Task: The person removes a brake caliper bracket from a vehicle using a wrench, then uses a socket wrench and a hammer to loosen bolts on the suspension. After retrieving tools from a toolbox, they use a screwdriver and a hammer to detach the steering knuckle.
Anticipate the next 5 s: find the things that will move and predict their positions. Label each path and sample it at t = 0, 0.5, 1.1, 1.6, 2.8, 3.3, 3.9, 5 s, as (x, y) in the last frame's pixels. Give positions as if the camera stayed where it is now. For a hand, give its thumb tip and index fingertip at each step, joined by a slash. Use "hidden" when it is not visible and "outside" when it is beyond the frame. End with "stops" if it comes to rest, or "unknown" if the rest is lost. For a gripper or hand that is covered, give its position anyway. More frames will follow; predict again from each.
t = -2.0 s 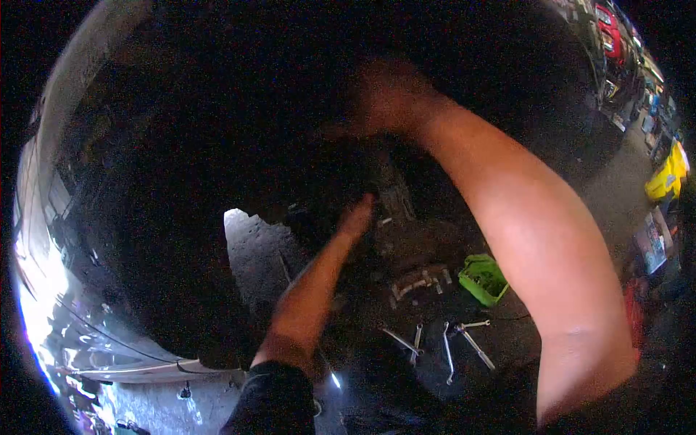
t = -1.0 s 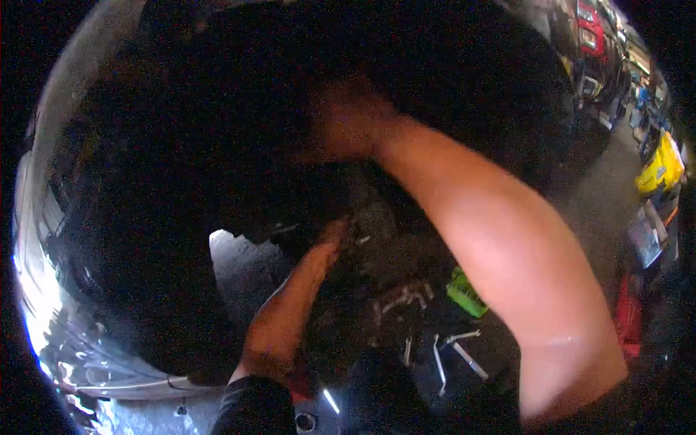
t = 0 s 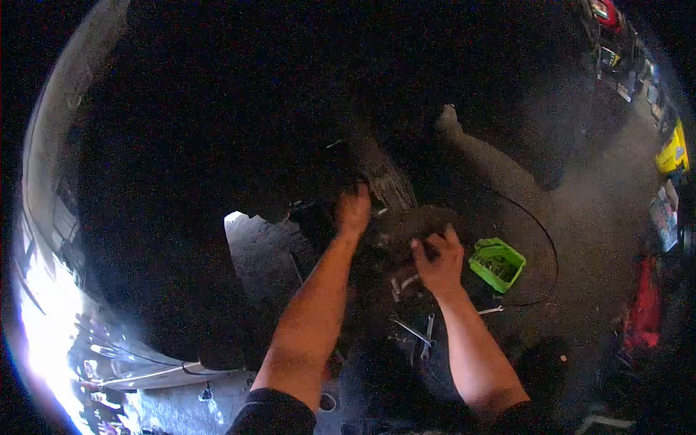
steering knuckle and hub assembly: (411, 223) (408, 220) (403, 224) (407, 216) (404, 221) (382, 168) (362, 172) (352, 177)
left hand: (364, 187)/(356, 193) (361, 192)/(352, 182) (359, 187)/(357, 179) (360, 189)/(359, 181) (357, 185)/(357, 175) (361, 194)/(357, 188) (360, 199)/(360, 191) (347, 210)/(347, 205)
right hand: (415, 246)/(426, 241) (414, 232)/(427, 223) (408, 241)/(415, 229) (407, 225)/(413, 219) (405, 227)/(412, 219) (383, 152)/(405, 145) (343, 156)/(364, 142) (335, 167)/(353, 156)

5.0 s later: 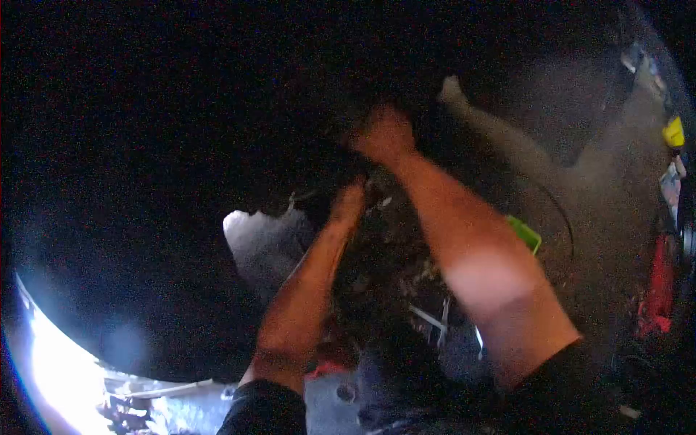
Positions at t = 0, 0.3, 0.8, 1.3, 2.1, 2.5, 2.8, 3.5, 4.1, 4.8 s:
steering knuckle and hub assembly: (368, 149) (370, 151) (370, 149) (388, 151) (502, 170) hidden hidden hidden hidden hidden
left hand: (363, 191)/(362, 185) (360, 185)/(347, 184) (383, 204)/(382, 193) (402, 206)/(399, 197) (442, 217)/(431, 209) (391, 201)/(381, 197) (380, 229)/(369, 228) (353, 398)/(349, 400) (382, 397)/(374, 398) outside
right hand: (346, 136)/(368, 121) (347, 140)/(371, 124) (345, 139)/(366, 116) (369, 137)/(391, 117) (592, 182)/(581, 136) (525, 263)/(530, 260) (512, 290)/(512, 288) (486, 289)/(484, 277) (480, 291)/(471, 281) outside

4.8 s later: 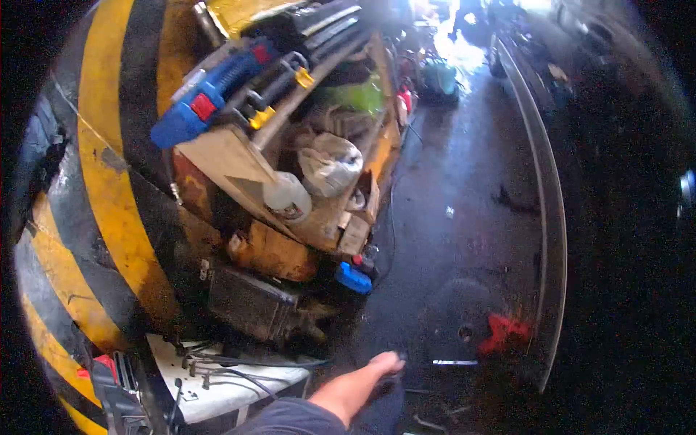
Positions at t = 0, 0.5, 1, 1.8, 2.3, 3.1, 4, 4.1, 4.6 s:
screwdriver with blue and black handle: hidden hidden hidden hidden hidden hidden hidden (336, 391) outside
left hand: (411, 366)/(403, 365) (322, 277)/(316, 282) (334, 240)/(334, 256) outside outside (481, 185)/(486, 195) (523, 326)/(524, 329) (518, 338)/(518, 339) outside/(487, 434)
right hand: outside (527, 337)/(530, 335) (538, 168)/(542, 166) (403, 16)/(403, 16) outside/(327, 0) outside (324, 319)/(318, 333) (321, 366)/(317, 377) outside

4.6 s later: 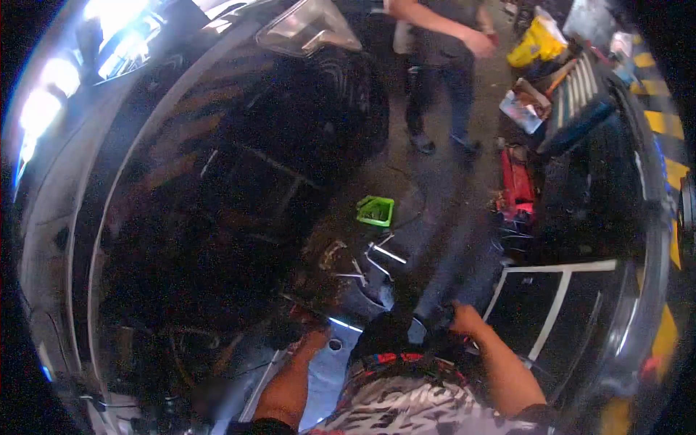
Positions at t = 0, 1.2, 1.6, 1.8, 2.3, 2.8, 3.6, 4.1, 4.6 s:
screwdriver with blue and black handle: (444, 318) hidden (335, 186) (336, 186) (336, 190) stops
chrome ratchet wrench: (388, 253) (388, 253) (388, 253) (388, 253) (385, 251) (369, 221) (367, 176) (366, 179) (362, 182)
left hand: (329, 330)/(327, 328) (346, 199)/(334, 199) (339, 187)/(329, 182) stops
right hand: (451, 325)/(455, 303) (356, 193)/(350, 184) (351, 174)/(347, 170) (374, 225)/(377, 225) (391, 251)/(392, 250) (370, 224)/(368, 225) (371, 186)/(370, 182) stops

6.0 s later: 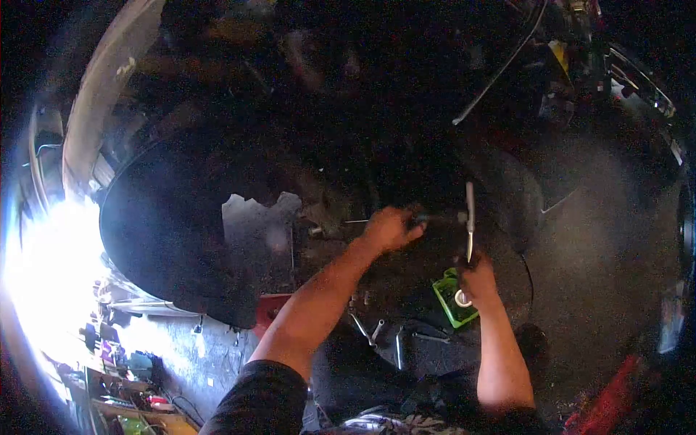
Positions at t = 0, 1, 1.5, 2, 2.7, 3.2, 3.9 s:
screwdriver with blue and black handle: (412, 220) (400, 222) (406, 218) (403, 202) stops
chrome ratchet wrench: (470, 241) (451, 242) (489, 230) (489, 229) (498, 221) (481, 227) (451, 231)
left hand: (421, 229)/(418, 205) (413, 225)/(407, 211) (421, 227)/(417, 210) (424, 215)/(420, 191) (424, 223)/(420, 196) (422, 217)/(418, 192) (420, 215)/(415, 193)
right hand: (465, 259)/(468, 259) (452, 257)/(462, 245) (475, 240)/(485, 232) (475, 240)/(487, 233) (479, 242)/(491, 226) (473, 251)/(480, 236) (450, 258)/(460, 238)

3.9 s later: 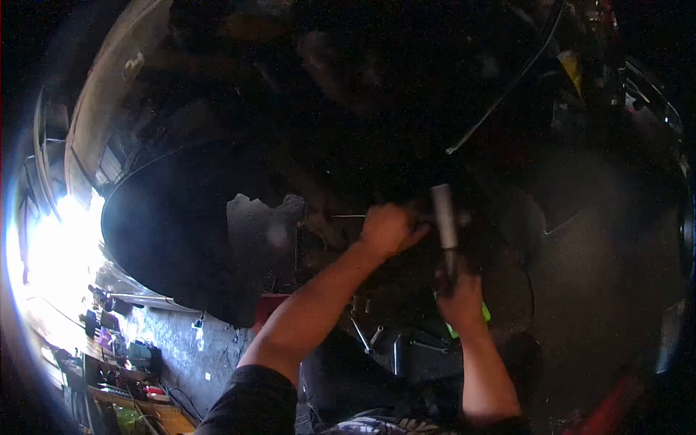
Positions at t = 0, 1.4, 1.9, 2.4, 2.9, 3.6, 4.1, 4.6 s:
screwdriver with blue and black handle: (405, 217) (404, 220) (392, 218) (501, 253) (442, 342) (400, 377) stops
chrome ratchet wrench: (449, 246) (501, 237) (485, 234) (443, 273) (424, 325) stops
left hand: (421, 226)/(417, 204) (414, 229)/(412, 206) (399, 230)/(394, 205) (473, 286)/(471, 272) (404, 368)/(401, 361) (327, 364)/(324, 365) (298, 304)/(293, 305) (284, 275)/(277, 280)
right hand: (448, 272)/(459, 252) (468, 254)/(480, 242) (462, 257)/(472, 247) (449, 299)/(457, 295) (437, 264)/(435, 261) unknown

